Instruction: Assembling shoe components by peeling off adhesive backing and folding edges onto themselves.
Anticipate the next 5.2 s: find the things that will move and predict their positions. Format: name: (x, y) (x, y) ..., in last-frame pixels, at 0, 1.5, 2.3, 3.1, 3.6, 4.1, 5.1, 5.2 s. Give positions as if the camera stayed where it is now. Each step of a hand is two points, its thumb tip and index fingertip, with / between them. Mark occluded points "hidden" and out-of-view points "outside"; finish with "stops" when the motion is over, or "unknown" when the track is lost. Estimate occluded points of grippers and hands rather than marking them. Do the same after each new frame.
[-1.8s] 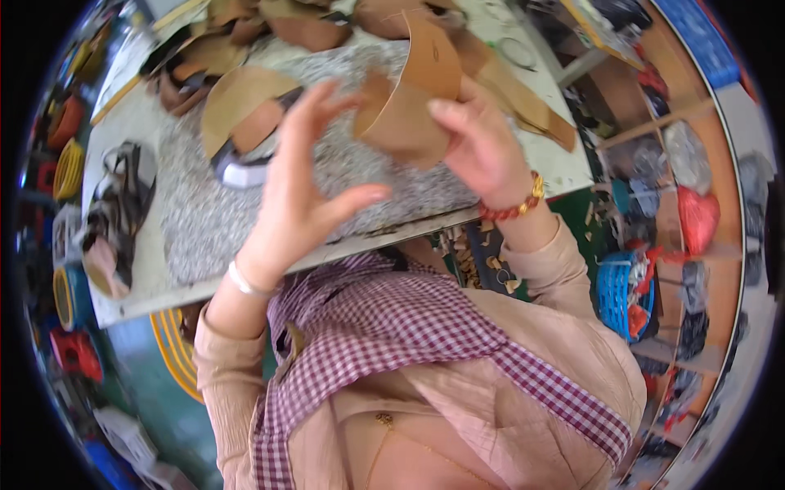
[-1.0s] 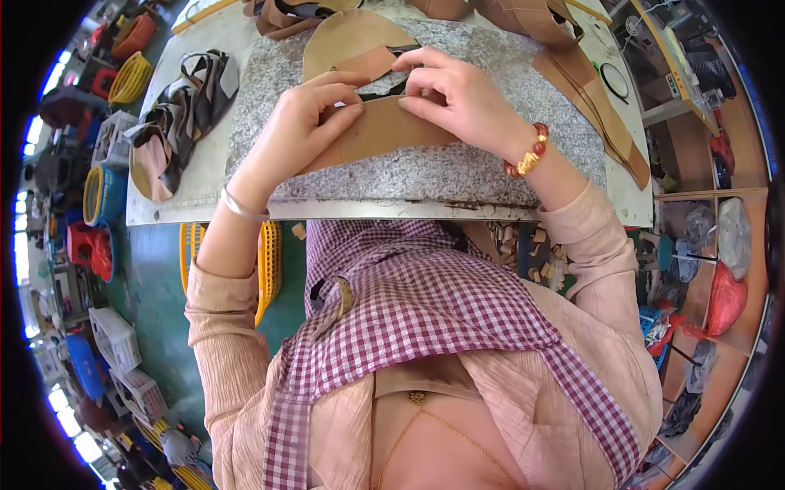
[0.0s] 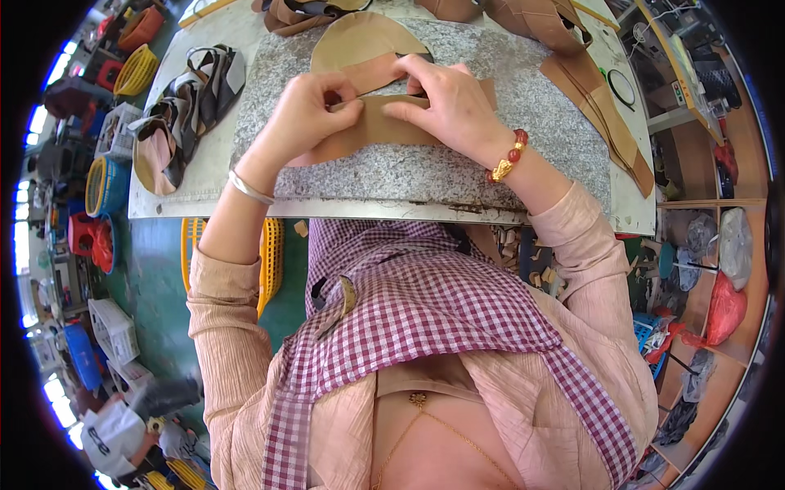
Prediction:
brown leather heel strip: (380, 124) (430, 156) (435, 169) (431, 136) (379, 173) (364, 186) (348, 212) (355, 209)
brown shoe upper with tan lining: (365, 59) (368, 96) (370, 107) (344, 84) (338, 115) (339, 119) (337, 132) (334, 133)
left hand: (354, 110)/(347, 116) (380, 153)/(377, 157) (388, 159)/(393, 146) (400, 143)/(390, 123) (347, 191)/(335, 186) (349, 186)/(334, 182) (339, 222)/(337, 215) (343, 221)/(345, 214)
right hand: (394, 104)/(409, 101) (419, 158)/(435, 156) (417, 171)/(435, 167) (421, 128)/(441, 124) (395, 159)/(409, 149) (377, 172)/(397, 168) (368, 189)/(375, 182) (365, 195)/(380, 188)

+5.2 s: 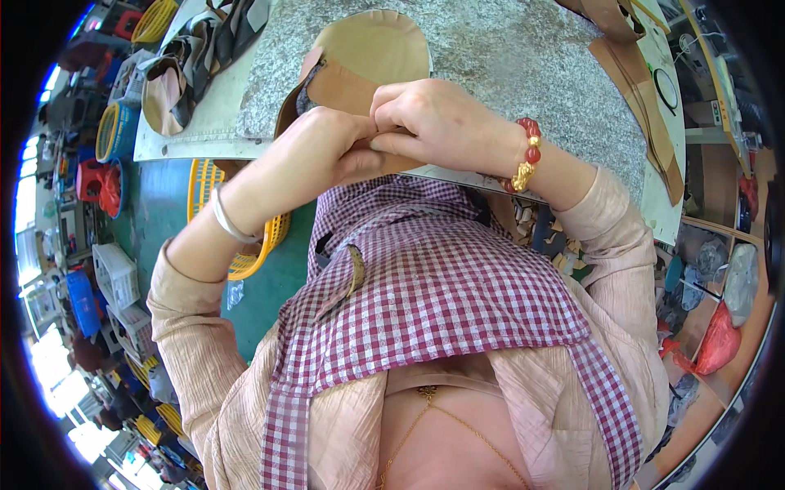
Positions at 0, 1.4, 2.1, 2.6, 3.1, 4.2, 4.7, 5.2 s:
brown leather heel strip: (374, 159) (392, 121) outside outside outside outside (395, 32) (351, 70)
brown shoe upper with tan lining: (362, 67) (339, 58) outside outside outside (425, 10) (428, 126) (420, 148)
left hand: (360, 171)/(363, 163) (395, 148)/(393, 119) outside outside (466, 27)/(455, 17) outside outside (373, 115)/(343, 65)
right hand: (387, 145)/(405, 140) (419, 40)/(413, 52) outside outside (492, 25)/(496, 5) outside (436, 21)/(453, 5) (376, 65)/(386, 51)

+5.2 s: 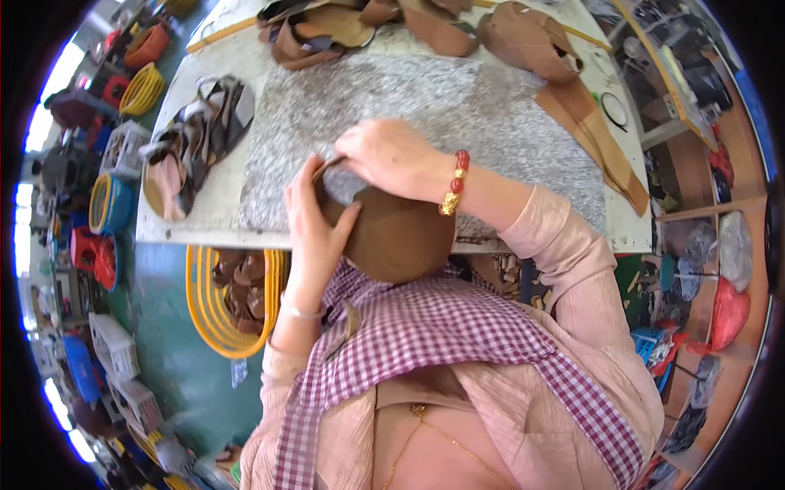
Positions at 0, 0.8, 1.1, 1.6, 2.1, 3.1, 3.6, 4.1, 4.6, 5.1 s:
brown leather heel strip: (329, 169) (584, 47) (589, 74) (565, 42) hidden hidden hidden hidden hidden hidden
brown shoe upper with tan lining: (395, 233) (541, 47) (556, 68) (531, 42) (521, 33) (523, 40) stops
shoe upper with pinkish tongue and gray heel: (168, 181) (168, 181) (168, 181) (168, 181) (168, 181) (175, 180) (87, 222) (176, 125) (227, 82) (227, 82)
shoe upper with tan lining and gray heel: hidden hidden hidden hidden hidden (213, 162) (186, 188) (321, 54) (359, 96) (357, 119)
left hand: (353, 206)/(322, 166) (384, 188)/(390, 178) (381, 189)/(387, 181) (380, 187)/(393, 180) (232, 172)/(225, 160) (170, 196)/(170, 183) (72, 240)/(70, 232) (109, 111)/(110, 96) (338, 98)/(330, 56) (388, 176)/(378, 160)
right hand: (349, 163)/(355, 149) (588, 71)/(578, 65) (590, 96)/(591, 96) (543, 53)/(548, 43) (523, 38)/(523, 24) (273, 130)/(260, 112) (204, 189)/(202, 171) outside (385, 83)/(373, 74) (417, 135)/(398, 117)

